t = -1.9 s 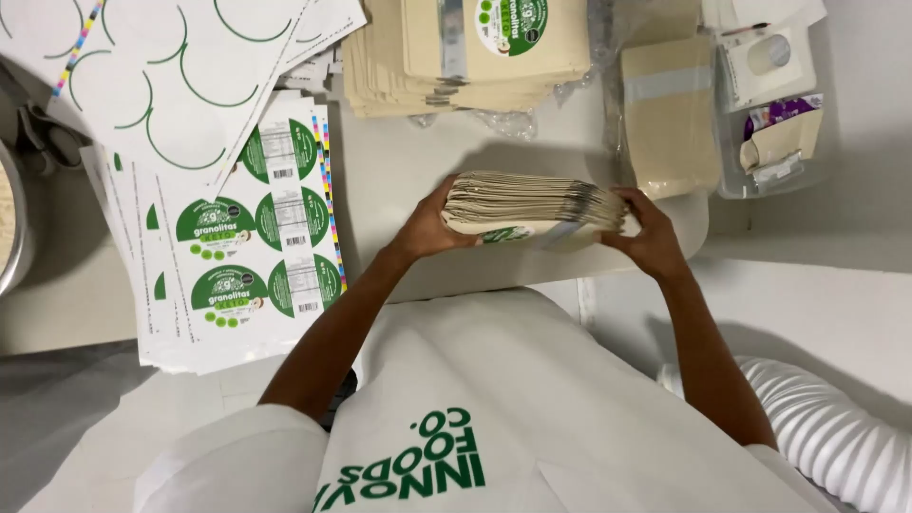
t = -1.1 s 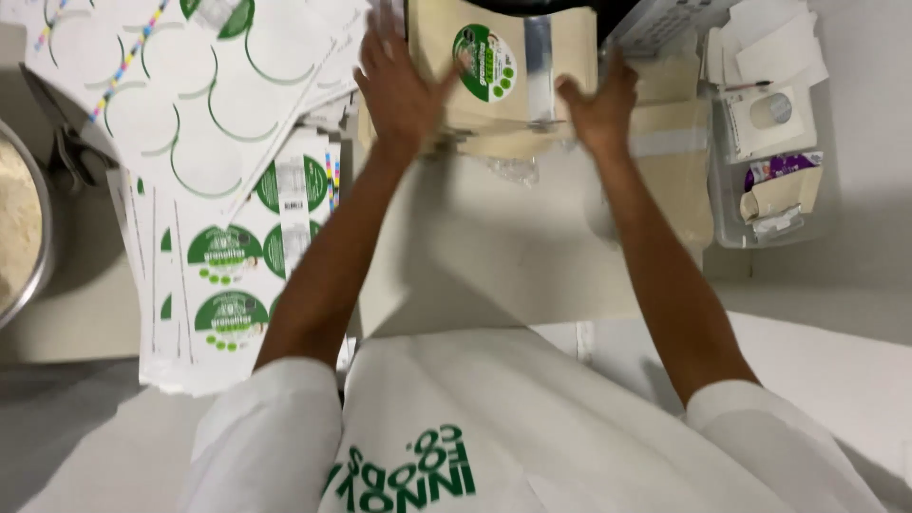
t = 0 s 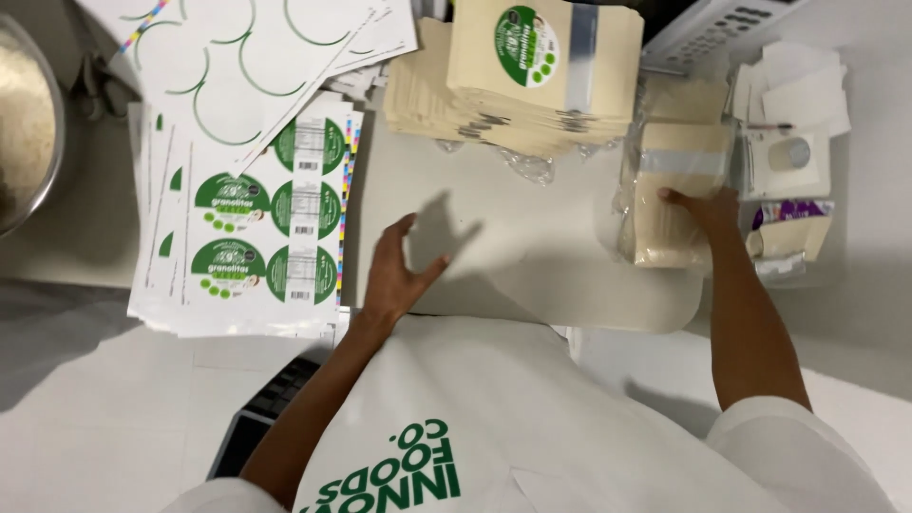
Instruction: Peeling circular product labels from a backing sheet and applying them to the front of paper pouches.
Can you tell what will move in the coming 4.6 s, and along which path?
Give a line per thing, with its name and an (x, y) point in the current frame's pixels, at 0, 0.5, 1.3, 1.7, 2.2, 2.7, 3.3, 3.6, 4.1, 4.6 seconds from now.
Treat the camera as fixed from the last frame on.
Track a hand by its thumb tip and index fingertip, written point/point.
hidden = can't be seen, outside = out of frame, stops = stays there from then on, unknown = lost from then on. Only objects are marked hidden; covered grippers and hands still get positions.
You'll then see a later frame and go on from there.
stack of blank paper pouches: (681, 174) (637, 205) (440, 242) (441, 267) (460, 273) (463, 264) (445, 275) (447, 283) (441, 256) (536, 209)
clear plastic wrapper: (678, 171) (633, 203) (437, 238) (437, 266) (460, 275) (464, 263) (467, 270) (444, 279) (431, 262) (448, 259)
left hand: (447, 259)/(410, 216) (483, 284)/(474, 250) (429, 245)/(426, 224) (438, 261)/(431, 255) (413, 275)/(396, 275) (418, 208)/(416, 194) (405, 234)/(406, 257) (410, 242)/(413, 251) (390, 230)/(399, 238) (387, 244)/(387, 243)
right hand: (658, 190)/(721, 187) (622, 220)/(622, 237) (433, 262)/(430, 227) (437, 269)/(440, 266) (524, 266)/(541, 275) (473, 212)/(469, 214) (507, 259)/(492, 248) (497, 270)/(486, 258) (465, 278)/(474, 266) (577, 229)/(582, 212)

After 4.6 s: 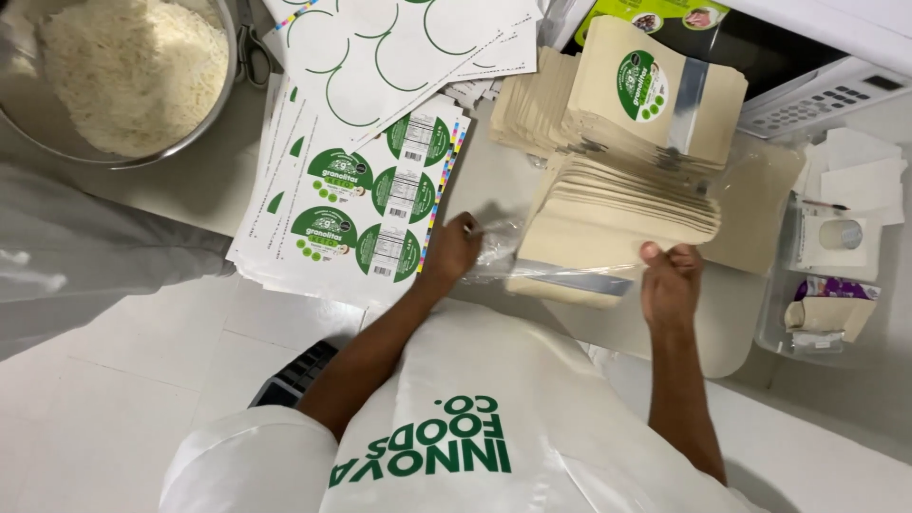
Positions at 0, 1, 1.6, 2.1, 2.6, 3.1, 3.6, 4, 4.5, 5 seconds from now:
stack of blank paper pouches: (613, 228) (622, 229) (540, 242) (540, 242) (540, 242) (532, 224) (507, 216) (510, 224) stops
clear plastic wrapper: (534, 256) (475, 270) (463, 194) (487, 40) outside outside outside outside hidden hidden
pile of used backing sheets: (392, 60) (392, 60) (392, 60) (392, 60) (392, 60) outside (373, 45) stops
sheet of round green labels: (368, 188) (368, 188) (368, 188) (368, 188) (368, 188) (368, 188) (368, 188) (366, 194) (405, 194) (428, 207)
round green nutrition label: (388, 252) (388, 252) (388, 252) (388, 252) (388, 252) (388, 252) (388, 252) (380, 260) (449, 239) (432, 204)
round green nutrition label: (403, 194) (403, 194) (403, 194) (403, 194) (403, 194) (403, 194) (403, 194) (399, 208) (440, 192) (466, 176)
round green nutrition label: (418, 140) (418, 140) (418, 140) (418, 140) (418, 140) (418, 140) (418, 140) (419, 151) (439, 140) (451, 143)
left hand: (480, 232)/(477, 232) (424, 261)/(413, 263) (449, 215)/(437, 189) (459, 21)/outside (525, 18)/outside (417, 54)/outside (422, 243)/(401, 168) (386, 288)/(383, 290) (450, 274)/(449, 250) (392, 200)/(399, 201)
right hand: (655, 251)/(662, 236) (636, 211)/(661, 211) (451, 224)/(452, 212) (517, 206)/(508, 206) (543, 228)/(577, 212) (539, 207)/(571, 234) (518, 214)/(541, 243) (520, 237)/(545, 237) (452, 256)/(450, 255) (488, 266)/(484, 263)

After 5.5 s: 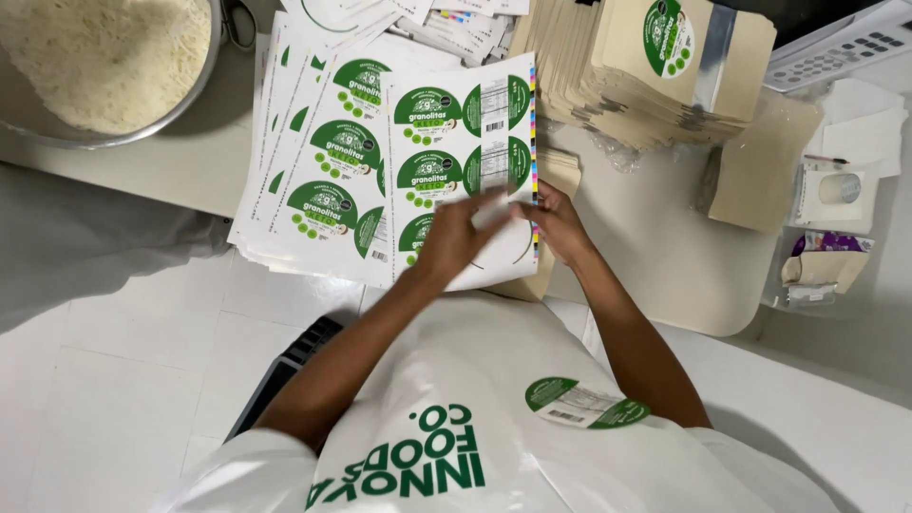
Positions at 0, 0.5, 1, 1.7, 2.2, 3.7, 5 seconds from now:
sheet of round green labels: (460, 171) (476, 156) (481, 162) (467, 160) (425, 42) (393, 34) (393, 34)
round green nutrition label: (496, 167) (462, 124) (431, 350) (431, 350) (431, 350) (431, 350) (529, 209)
round green nutrition label: (496, 104) (500, 63) (524, 93) (504, 87) outside (526, 200) (624, 206)
left hand: (516, 215)/(511, 189) (438, 148)/(443, 141) (434, 219)/(459, 172) (482, 110)/(496, 98) (230, 12)/(234, 1) (504, 171)/(510, 145) (516, 184)/(510, 184)
right hand: (511, 204)/(508, 185) (512, 198)/(509, 188) (517, 153)/(515, 127) (502, 128)/(497, 135) (490, 30)/(488, 38) (489, 242)/(491, 211) (557, 196)/(559, 215)

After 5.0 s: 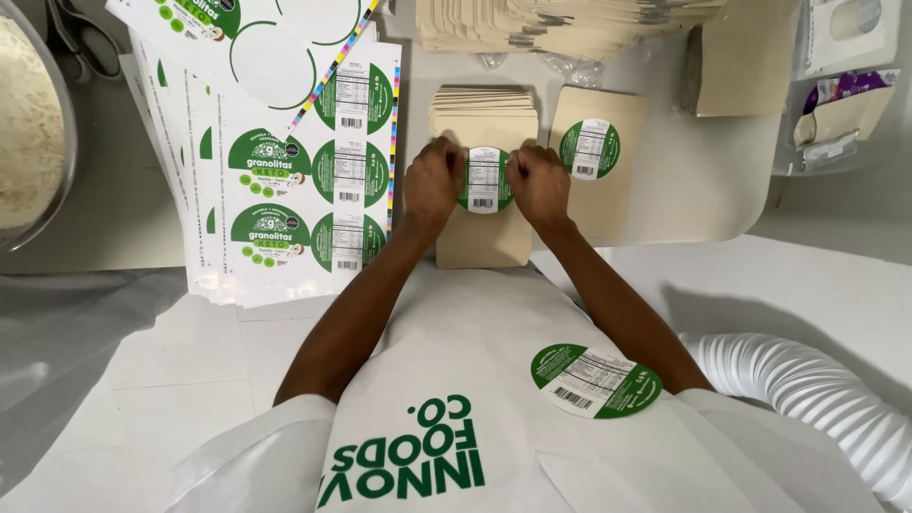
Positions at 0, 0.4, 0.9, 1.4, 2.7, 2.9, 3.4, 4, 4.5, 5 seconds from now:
sheet of round green labels: (304, 171) (304, 171) (304, 171) (304, 171) (304, 171) (304, 171) (304, 171) (304, 171) (334, 169) (376, 151)
round green nutrition label: (596, 380) (596, 380) (596, 380) (596, 380) (490, 210) (473, 188) (462, 182) (528, 163) (568, 189) (568, 189)
round green nutrition label: (484, 180) (469, 179) (465, 181) (467, 183) (595, 160) (595, 160) (595, 160) (595, 160) hidden hidden
round green nutrition label: (346, 242) (346, 242) (346, 242) (346, 242) (346, 242) (346, 242) (346, 242) (346, 242) (396, 246) (426, 199)
round green nutrition label: (349, 172) (349, 172) (349, 172) (349, 172) (349, 172) (349, 172) (349, 172) (349, 172) (368, 162) (407, 135)
round green nutrition label: (353, 97) (353, 97) (353, 97) (353, 97) (353, 97) (353, 97) (353, 97) (353, 97) (360, 86) (371, 68)
kraft paper pouch: (484, 192) (484, 192) (484, 192) (474, 196) (594, 172) (594, 172) (594, 172) (594, 172) hidden hidden
kraft paper pouch: hidden hidden hidden hidden (476, 190) (476, 190) (476, 190) (532, 171) (583, 194) (583, 194)
left hand: (462, 155)/(457, 156) (454, 144)/(451, 114) (452, 153)/(439, 111) (428, 153)/(413, 142) (468, 182)/(467, 174) (457, 157)/(454, 158) (435, 147)/(417, 129) (405, 173)/(379, 142) (415, 194)/(398, 165) (449, 231)/(450, 217)
right hand: (513, 154)/(520, 175) (469, 188)/(464, 159) (557, 187)/(561, 186) (543, 186)/(554, 165) (531, 169)/(519, 188) (504, 156)/(510, 176) (460, 177)/(460, 148) (570, 189)/(575, 189) (504, 214)/(494, 197) (451, 224)/(444, 216)

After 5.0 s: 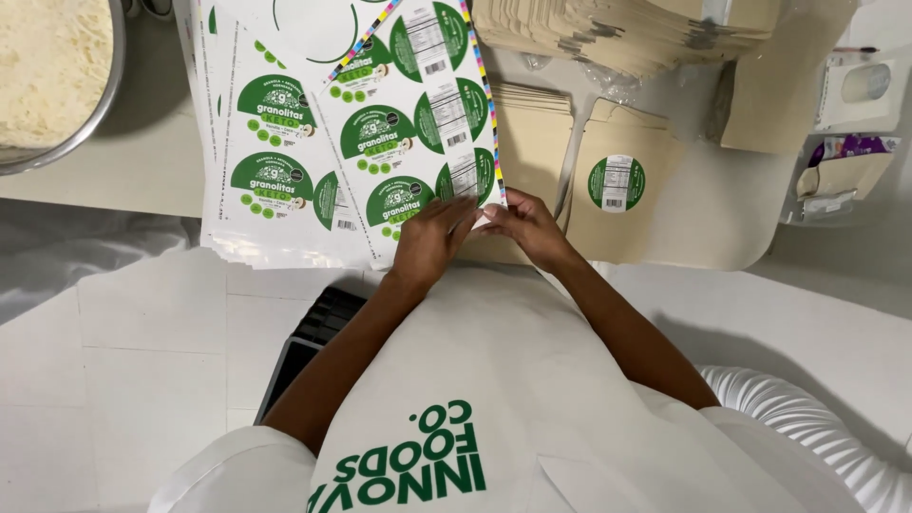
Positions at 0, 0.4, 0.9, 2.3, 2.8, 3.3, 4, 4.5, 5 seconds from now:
sheet of round green labels: (410, 131) (427, 140) (419, 151) (471, 143) (449, 117) (432, 90) outside stops
round green nutrition label: (466, 177) (412, 146) (588, 347) stops
round green nutrition label: (450, 115) (467, 117) (456, 135) (448, 318) stops
round green nutrition label: (429, 43) (436, 49) (435, 62) (518, 59) (468, 5) outside (292, 97) (511, 185) (511, 176)
left hand: (478, 215)/(480, 202) (381, 152)/(388, 151) (487, 193)/(477, 156) (494, 113)/(502, 78) (429, 71)/(422, 36) outside (283, 95)/(275, 76) (488, 162)/(477, 176) (485, 154)/(477, 146)
right hand: (481, 208)/(474, 200) (518, 215)/(512, 210) (474, 180)/(469, 160) (511, 109)/(500, 97) (487, 87)/(472, 72) (482, 66)/(478, 72) (427, 0)/(391, 73) (540, 163)/(541, 195) (540, 157)/(553, 172)

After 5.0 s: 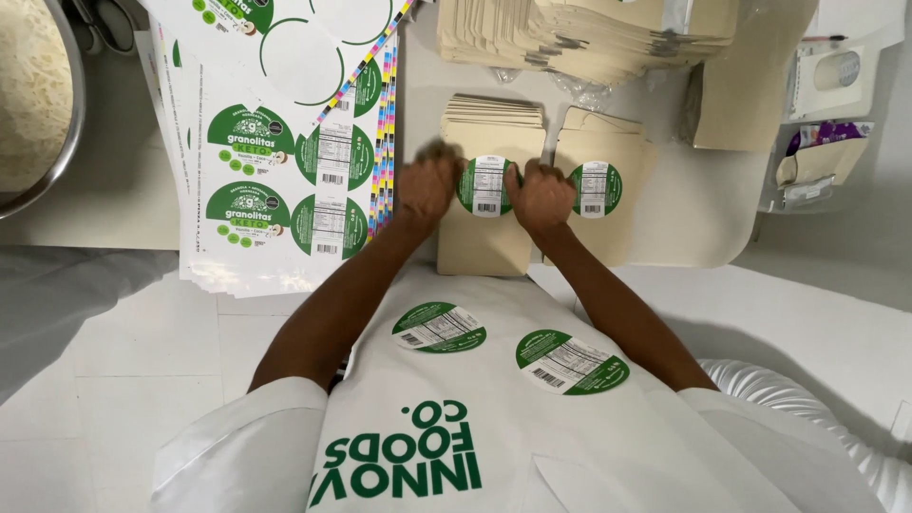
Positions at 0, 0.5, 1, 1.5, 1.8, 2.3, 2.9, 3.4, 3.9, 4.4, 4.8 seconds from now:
round green nutrition label: (571, 362) (571, 362) (571, 362) (571, 362) (571, 362) (571, 362) (570, 356) (537, 224) (490, 184) (490, 183) (525, 182)
round green nutrition label: (439, 328) (439, 328) (445, 314) (490, 195) (487, 189) (489, 193) (600, 179) stops
round green nutrition label: (487, 187) (494, 190) (600, 188) (600, 188) (600, 188) (600, 188) hidden hidden hidden hidden hidden
kraft paper pouch: (489, 200) (494, 211) (601, 199) (601, 199) (601, 199) (601, 199) hidden hidden hidden hidden hidden
kraft paper pouch: hidden hidden (491, 199) (491, 199) (491, 199) (492, 210) (602, 192) stops
kraft paper pouch: hidden hidden hidden hidden hidden hidden (492, 196) (492, 196) (492, 196) (492, 196) (529, 193)
left hand: (458, 168)/(450, 160) (460, 153)/(461, 147) (423, 291)/(429, 282) (471, 170)/(465, 177) (470, 164)/(463, 160) (467, 154)/(466, 144) (563, 324)/(563, 320) (506, 202)/(501, 194) (472, 158)/(467, 158) (457, 145)/(458, 125) (442, 175)/(430, 153)
right hand: (513, 168)/(528, 181) (521, 221)/(552, 181) (631, 204)/(653, 197) (520, 170)/(524, 191) (513, 165)/(523, 178) (506, 235)/(520, 196) (638, 205)/(653, 204) (608, 155)/(566, 208) (516, 160)/(522, 180) (470, 233)/(461, 205) (569, 189)/(575, 189)

